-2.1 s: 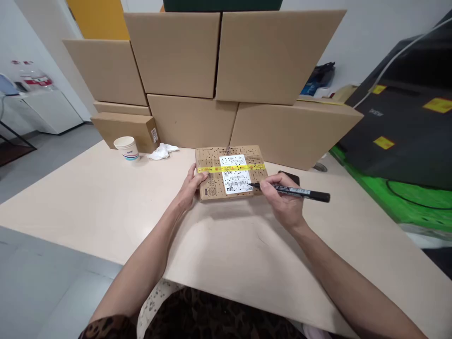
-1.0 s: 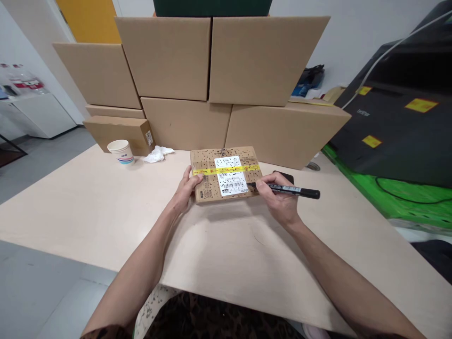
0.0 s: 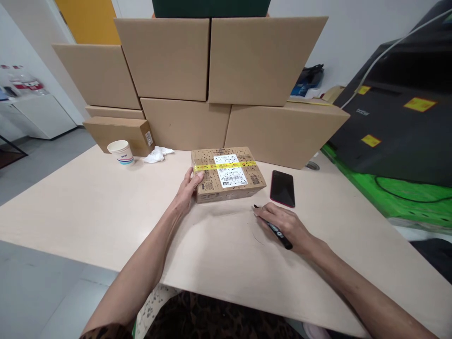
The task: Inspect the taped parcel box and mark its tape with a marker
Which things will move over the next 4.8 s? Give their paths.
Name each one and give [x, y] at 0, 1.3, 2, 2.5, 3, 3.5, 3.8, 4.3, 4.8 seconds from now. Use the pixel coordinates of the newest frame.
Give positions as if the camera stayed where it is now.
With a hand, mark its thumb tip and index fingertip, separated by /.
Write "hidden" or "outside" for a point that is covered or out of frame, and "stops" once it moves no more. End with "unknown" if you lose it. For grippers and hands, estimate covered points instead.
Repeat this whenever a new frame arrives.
speckled cardboard parcel with yellow tape: [227, 174] [226, 174] [233, 172] [229, 163] [230, 159] [226, 167] [226, 171] [239, 168] [231, 170]
black marker pen: [274, 229] [258, 224] stops
left hand: [204, 172]/[195, 161] [204, 177]/[195, 161] [206, 189]/[198, 157] [176, 162]/[196, 154] [193, 172]/[184, 151] [196, 184]/[186, 148] [190, 166]/[180, 153] [188, 163]/[203, 165] [195, 168]/[201, 162]
right hand: [258, 218]/[253, 218] [259, 216]/[242, 213] [260, 202]/[257, 185] [265, 188]/[263, 163] [274, 166]/[273, 145] [274, 164]/[261, 156] [279, 174]/[273, 149] [270, 166]/[271, 151] [272, 163]/[263, 160]

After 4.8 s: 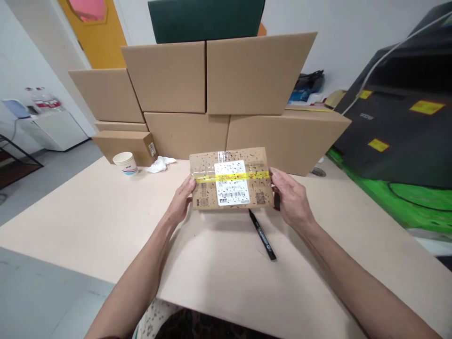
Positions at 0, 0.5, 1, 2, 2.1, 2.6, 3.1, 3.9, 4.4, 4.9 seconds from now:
speckled cardboard parcel with yellow tape: [231, 179] [233, 171] [234, 172] [224, 171] [217, 174] [217, 178] [230, 183] stops
black marker pen: [262, 234] [262, 234] [262, 234] [262, 234] [262, 234] [262, 234] [262, 234] [262, 234] [269, 235] [309, 199]
left hand: [195, 177]/[202, 171] [189, 175]/[205, 180] [204, 186]/[202, 170] [195, 186]/[185, 162] [194, 186]/[177, 157] [178, 174]/[173, 159] [191, 177]/[192, 178] [200, 186]/[195, 179] [209, 190]/[206, 179] [213, 194]/[207, 179]
right hand: [272, 172]/[264, 168] [279, 168]/[268, 168] [280, 169]/[270, 167] [267, 173]/[250, 184] [258, 180]/[243, 187] [258, 178]/[246, 191] [266, 173]/[260, 185] [263, 202]/[267, 205] [275, 223]/[266, 229] [281, 200]/[280, 202]

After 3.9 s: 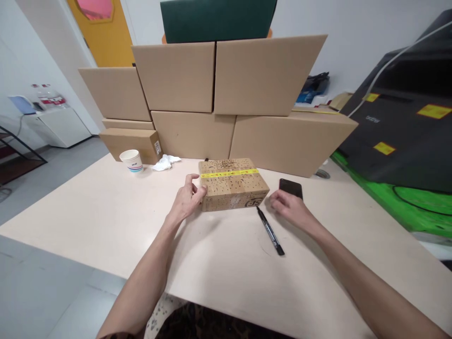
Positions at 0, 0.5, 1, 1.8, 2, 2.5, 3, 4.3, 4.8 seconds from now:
black marker pen: [270, 231] [274, 234] [320, 198] [282, 178] [288, 181] [272, 240] [291, 245] stops
black smartphone with red edge: [291, 190] [291, 190] [291, 190] [291, 190] [291, 190] [291, 190] [289, 195] [286, 188] [282, 197]
left hand: [206, 185]/[200, 178] [214, 189]/[211, 178] [219, 193]/[212, 178] [219, 193]/[213, 179] [219, 193]/[213, 179] [219, 192]/[213, 178] [217, 190]/[211, 177] [265, 219]/[256, 195] [269, 218]/[263, 199]
right hand: [268, 202]/[271, 205] [279, 223]/[269, 229] [287, 200]/[286, 202] [253, 180]/[261, 189] [260, 182]/[266, 191] [272, 226]/[262, 233] [279, 198]/[298, 188] [289, 201]/[290, 185] [271, 212]/[272, 188]

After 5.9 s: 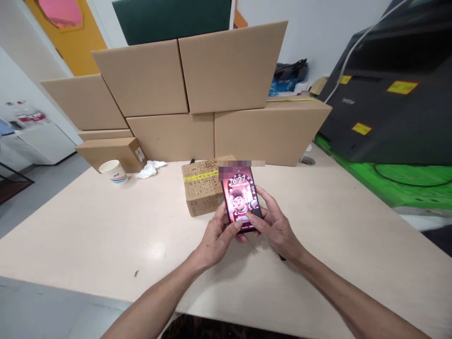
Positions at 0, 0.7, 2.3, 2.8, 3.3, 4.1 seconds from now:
speckled cardboard parcel with yellow tape: [208, 186] [208, 186] [208, 186] [219, 186] [225, 176] [213, 189]
black marker pen: [275, 239] [275, 239] [275, 239] [275, 239] [275, 239] [260, 207]
black smartphone with red edge: [242, 198] [274, 183] [271, 189] stops
left hand: [245, 221]/[242, 197] [237, 217]/[231, 195] [185, 188]/[170, 176] [177, 187]/[167, 172] [173, 189]/[164, 170] [183, 185]/[173, 172]
right hand: [249, 212]/[250, 186] [271, 185]/[279, 187] [263, 194]/[264, 183] [261, 202]/[260, 177] [279, 199]/[271, 174] [264, 201]/[259, 192]

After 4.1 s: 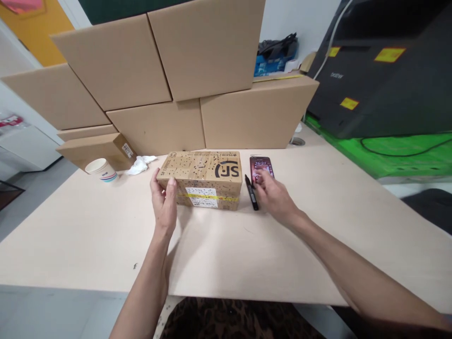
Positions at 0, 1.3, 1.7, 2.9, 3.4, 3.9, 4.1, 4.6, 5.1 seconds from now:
speckled cardboard parcel with yellow tape: [201, 179] [198, 174] [208, 153] [207, 178] [212, 169] [209, 177] [210, 171] [199, 171] [203, 175]
black marker pen: [251, 192] [225, 198] stops
left hand: [172, 178]/[162, 166] [176, 189]/[154, 158] [199, 186]/[193, 168] [175, 176]/[188, 161] [187, 182]/[187, 168] [173, 177]/[180, 162] [175, 181]/[177, 164] [171, 180]/[177, 169] [164, 173]/[188, 169]
right hand: [255, 186]/[251, 178] [247, 194]/[234, 180] [244, 194]/[238, 183] [232, 163]/[214, 152] [232, 163]/[220, 157] [232, 164]/[216, 167] [228, 167]/[216, 165] [230, 172]/[224, 156] [230, 166]/[220, 158]

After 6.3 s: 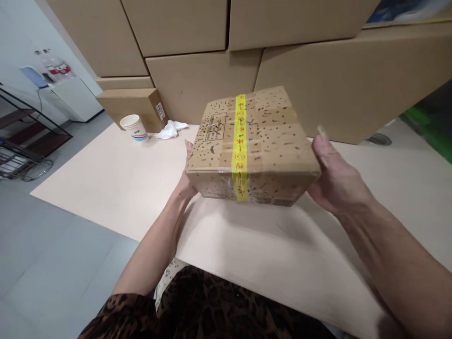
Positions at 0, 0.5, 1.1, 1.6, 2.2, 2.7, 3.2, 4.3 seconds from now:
speckled cardboard parcel with yellow tape: [249, 149] [245, 117] [259, 118] [246, 134] [253, 118] [249, 126] [249, 133] [255, 154]
right hand: [312, 130]/[272, 141] [283, 168]/[299, 114] [295, 142]/[278, 140] [303, 138]/[272, 135] [320, 141]/[295, 124] [299, 156]/[296, 124] unknown

